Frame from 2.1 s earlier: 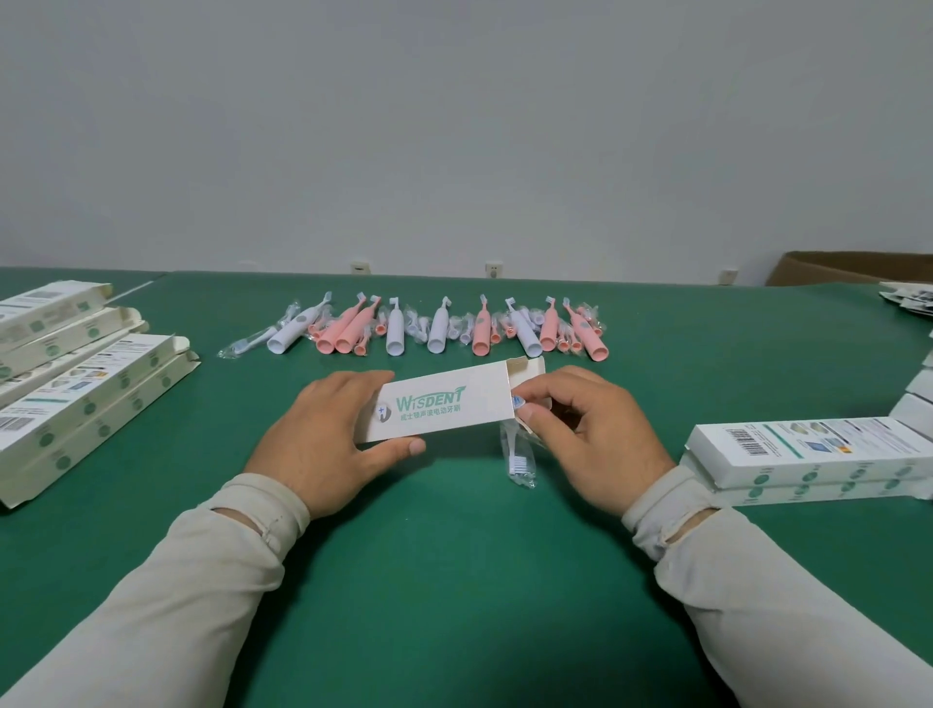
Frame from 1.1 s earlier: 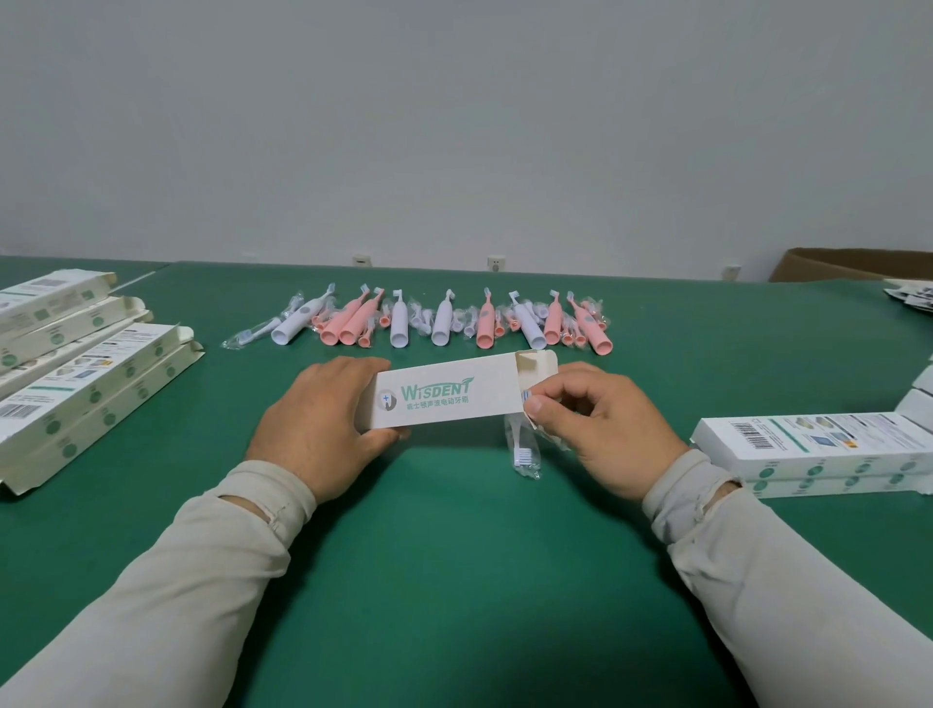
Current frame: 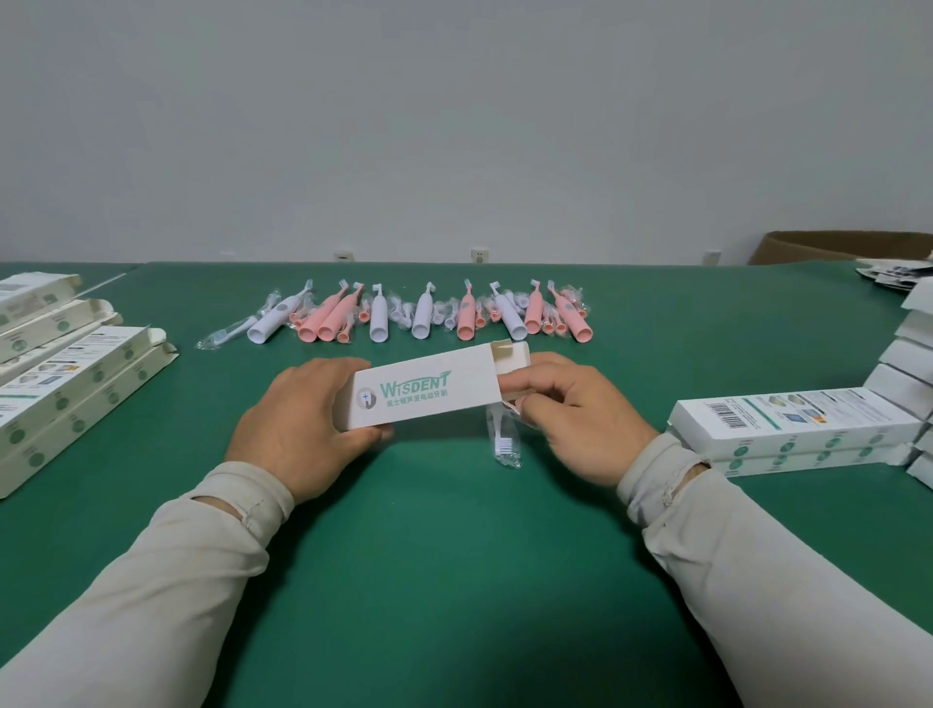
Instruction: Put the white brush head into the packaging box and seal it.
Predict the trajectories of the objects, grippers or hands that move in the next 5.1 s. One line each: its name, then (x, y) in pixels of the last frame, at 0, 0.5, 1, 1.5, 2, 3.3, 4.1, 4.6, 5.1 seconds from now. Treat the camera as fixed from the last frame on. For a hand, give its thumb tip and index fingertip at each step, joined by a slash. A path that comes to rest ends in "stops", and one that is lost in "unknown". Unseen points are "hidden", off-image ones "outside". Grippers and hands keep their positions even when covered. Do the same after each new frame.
white WISDENT packaging box: (420, 387) (397, 363) (413, 378) (433, 390) (436, 395) (407, 361) (412, 368) (429, 383) (436, 393)
wrapped white brush head: hidden (520, 411) (520, 341) (543, 347) (546, 348) hidden hidden hidden hidden
wrapped white brush head: (503, 435) (503, 435) (503, 435) (503, 435) (503, 435) (493, 430) (524, 354) (515, 367) hidden
left hand: (388, 424)/(371, 366) (354, 405)/(339, 350) (361, 411)/(356, 352) (388, 423)/(385, 358) (399, 428)/(394, 366) (369, 405)/(353, 354) (368, 405)/(354, 351) (383, 416)/(376, 352) (392, 426)/(388, 360)
right hand: (519, 397)/(481, 384) (532, 419)/(538, 434) (514, 341)/(504, 360) (539, 349)/(567, 309) (536, 348)/(584, 329) (458, 453)/(508, 443) (542, 364)/(533, 347) (529, 370)/(516, 360) (518, 373)/(524, 369)

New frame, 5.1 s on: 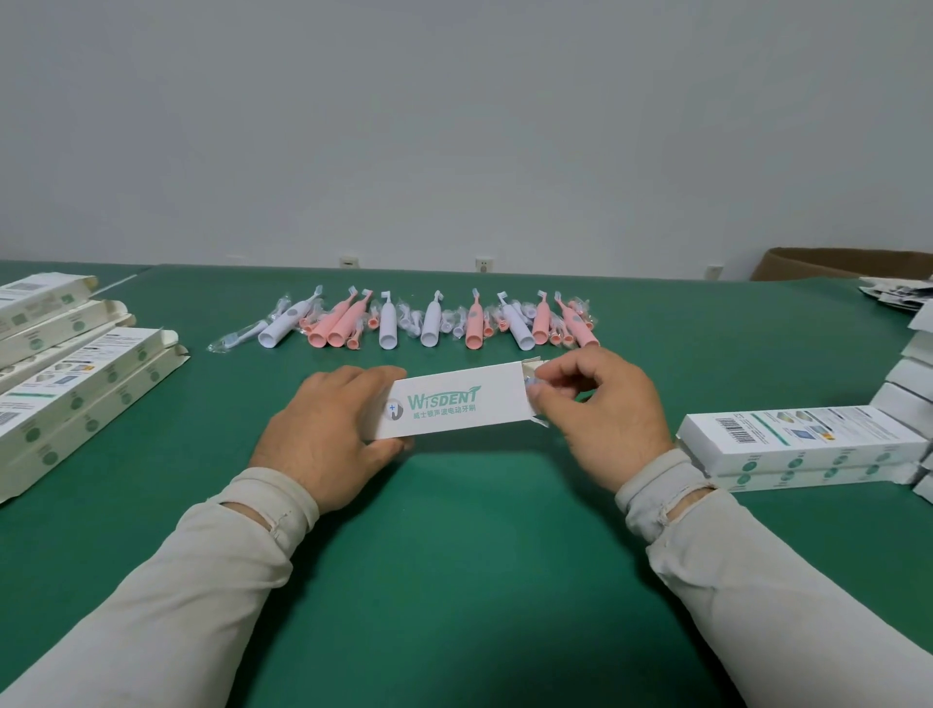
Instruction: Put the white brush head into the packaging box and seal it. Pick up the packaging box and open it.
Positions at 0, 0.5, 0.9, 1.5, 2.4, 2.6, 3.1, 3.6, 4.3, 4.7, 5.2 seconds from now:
white WISDENT packaging box: (448, 401) (445, 398) (440, 391) (445, 393) (447, 390) (455, 382) (511, 307) (761, 407) (776, 419) stops
left hand: (404, 432)/(401, 367) (408, 434)/(400, 370) (403, 431)/(397, 368) (406, 429)/(399, 369) (415, 429)/(396, 349) (397, 430)/(394, 362) (490, 365)/(446, 322) (763, 431)/(727, 390) (392, 398)/(381, 385) (180, 415)/(143, 375) outside/(12, 416)
right hand: (530, 384)/(537, 379) (541, 395)/(537, 369) (533, 394)/(513, 362) (531, 385)/(539, 329) (523, 381)/(526, 375) (548, 368)/(549, 371) (563, 453)/(555, 433) (592, 454)/(588, 432) (552, 468)/(548, 478) (399, 440)/(393, 439) (418, 439)/(413, 440)

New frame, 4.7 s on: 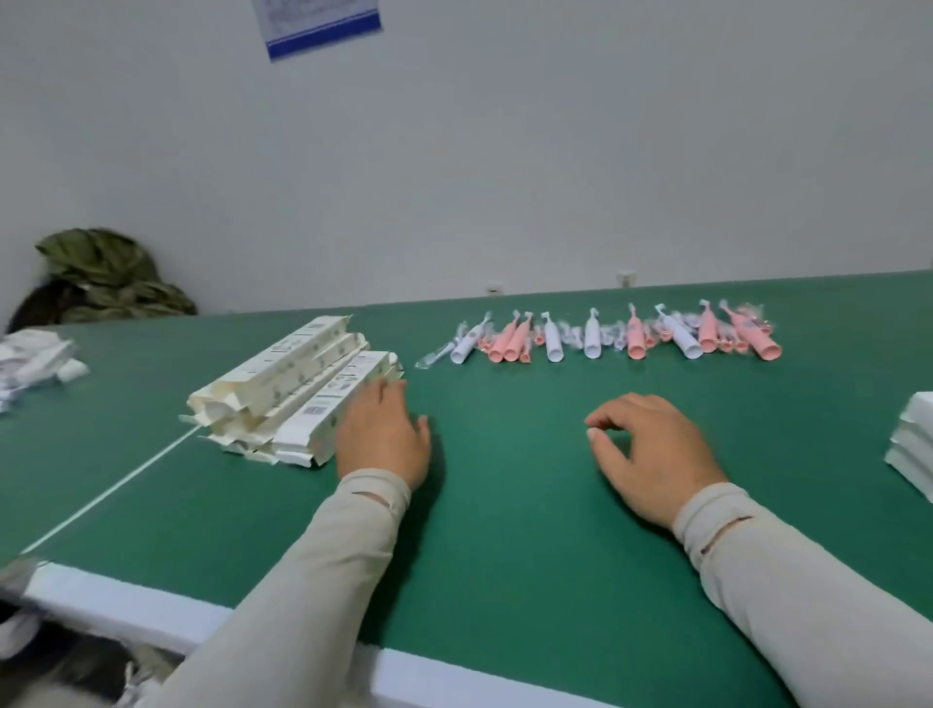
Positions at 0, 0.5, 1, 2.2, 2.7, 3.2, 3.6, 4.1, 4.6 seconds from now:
white WISDENT packaging box: (329, 404) (349, 384) (630, 314) (548, 354) (556, 378) (552, 376) (566, 368) (621, 378) (617, 395)
left hand: (422, 409)/(397, 381) (324, 401)/(329, 407) (621, 364)/(620, 367) (570, 342)/(603, 360) (554, 341)/(607, 376) (551, 341)/(599, 374) (573, 344)/(618, 380) (586, 417)/(574, 368) (593, 425)/(577, 377)
right hand: (588, 430)/(582, 430) (604, 430)/(601, 430) (666, 364)/(654, 369) (598, 416)/(606, 438) (606, 406)/(611, 435) (610, 415)/(608, 401) (618, 407)/(634, 410) (735, 340)/(724, 353) (711, 371)/(708, 372)

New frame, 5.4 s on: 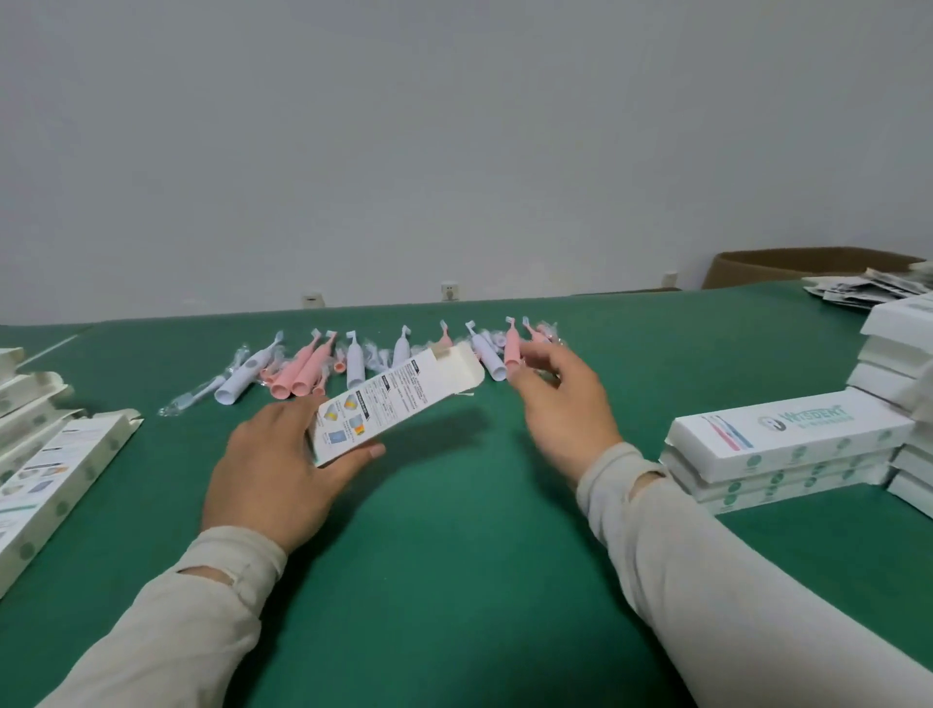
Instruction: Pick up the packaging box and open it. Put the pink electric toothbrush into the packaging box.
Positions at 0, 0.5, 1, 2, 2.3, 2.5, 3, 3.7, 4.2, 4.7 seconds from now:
white WISDENT packaging box: (389, 400) (360, 393) (359, 395) (342, 411) (340, 429) (342, 430) (350, 436) (363, 442) (368, 443) (381, 456)
pink electric toothbrush: (536, 334) (536, 334) (533, 325) (503, 503) (496, 401) (519, 379) (509, 398) (446, 443) (450, 447) hidden
left hand: (382, 444)/(338, 417) (351, 426)/(304, 402) (353, 428)/(307, 406) (312, 467)/(277, 431) (297, 472)/(269, 417) (300, 475)/(274, 418) (316, 484)/(291, 423) (325, 488)/(301, 425) (330, 489)/(308, 423) (351, 501)/(333, 433)
right hand: (515, 366)/(514, 341) (539, 329)/(545, 311) (544, 344)/(549, 344) (486, 417)/(474, 438) (549, 350)/(526, 359) (566, 349)/(555, 349) (560, 374)/(560, 358) (489, 412)/(483, 406) (472, 426)/(466, 423) (456, 451)/(439, 455)

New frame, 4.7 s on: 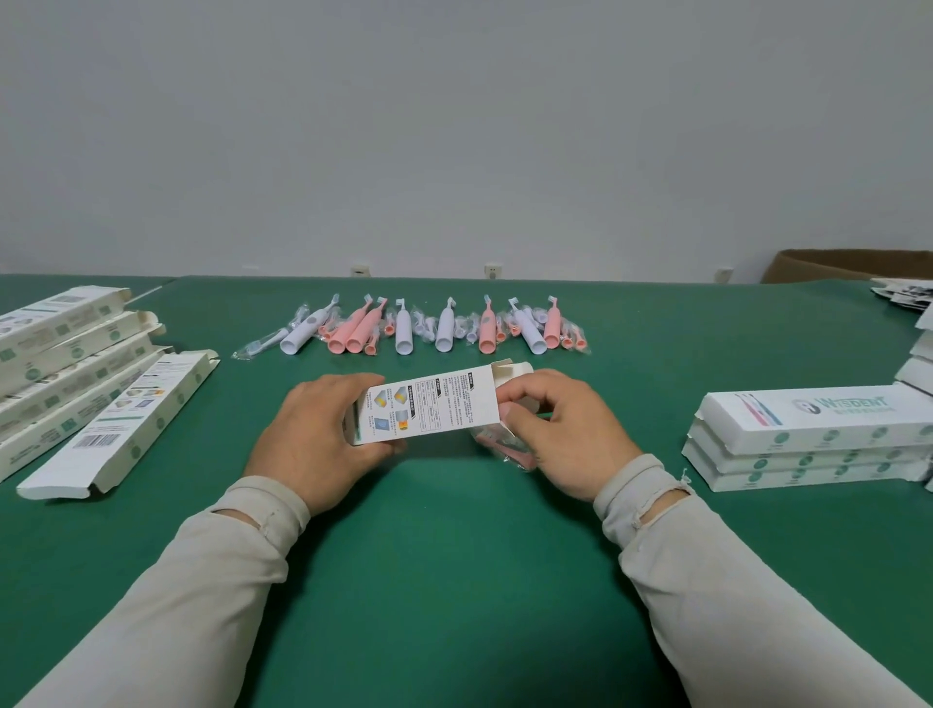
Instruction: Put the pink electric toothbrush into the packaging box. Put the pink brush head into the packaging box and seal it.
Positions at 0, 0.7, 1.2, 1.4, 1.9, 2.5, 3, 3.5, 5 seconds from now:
white WISDENT packaging box: (427, 404) (408, 379) (410, 384) (418, 391) (430, 401) (411, 386) (430, 401) (435, 403) (431, 391)
wrapped pink brush head: (486, 419) (486, 418) (505, 366) (518, 375) (508, 378) hidden hidden hidden hidden
wrapped pink brush head: (509, 451) (509, 451) (509, 451) (509, 451) (509, 451) (487, 444) (539, 363) hidden hidden
left hand: (399, 440)/(387, 381) (378, 417)/(356, 370) (379, 419)/(357, 368) (387, 425)/(366, 368) (399, 431)/(383, 371) (376, 421)/(357, 371) (396, 435)/(383, 375) (403, 438)/(388, 378) (403, 429)/(387, 375)
right hand: (496, 404)/(481, 403) (496, 416)/(511, 433) (530, 367)/(524, 370) (541, 369)/(535, 373) (510, 384)/(508, 381) (495, 450)/(492, 438) (540, 359)/(556, 346) (513, 371)/(513, 370) (511, 372)/(507, 365)

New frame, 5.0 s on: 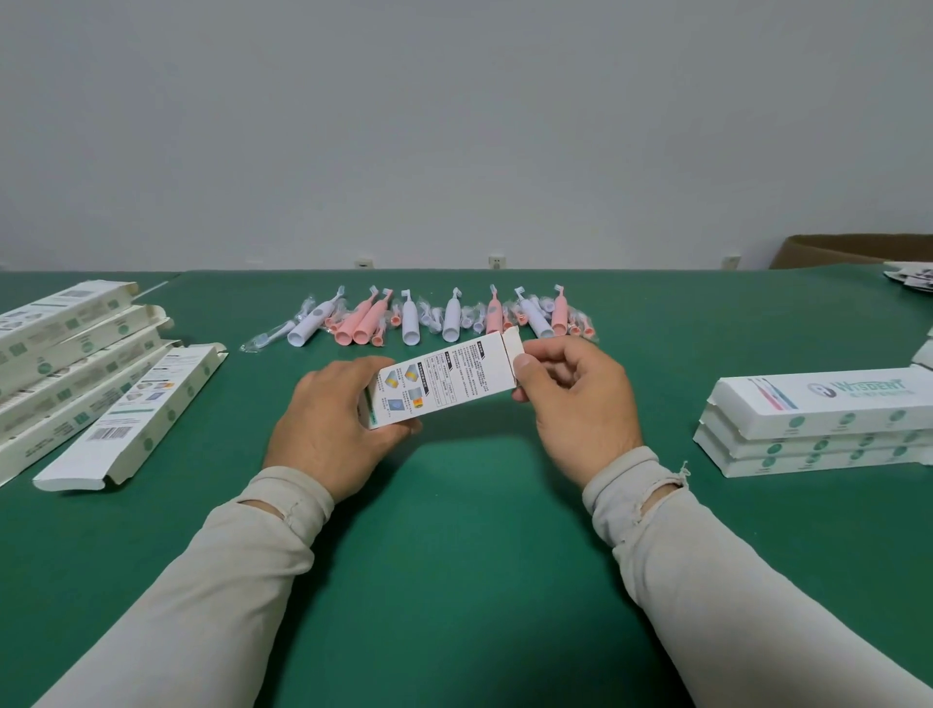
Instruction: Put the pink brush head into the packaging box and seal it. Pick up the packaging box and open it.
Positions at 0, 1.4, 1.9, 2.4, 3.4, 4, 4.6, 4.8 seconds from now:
white WISDENT packaging box: (442, 378) (626, 460) (712, 475) (787, 487) stops
white WISDENT packaging box: (134, 415) (134, 415) (134, 415) (134, 415) (326, 302) (416, 331) (402, 352) (406, 345)
left hand: (412, 418)/(396, 365) (529, 480)/(509, 421) unknown
right hand: (521, 360)/(516, 353) (700, 331)/(694, 343) (585, 289)/(591, 318) (671, 293)/(674, 308) (449, 402)/(447, 415) (455, 383)/(478, 393) (440, 410)/(451, 377) (465, 386)/(461, 375)

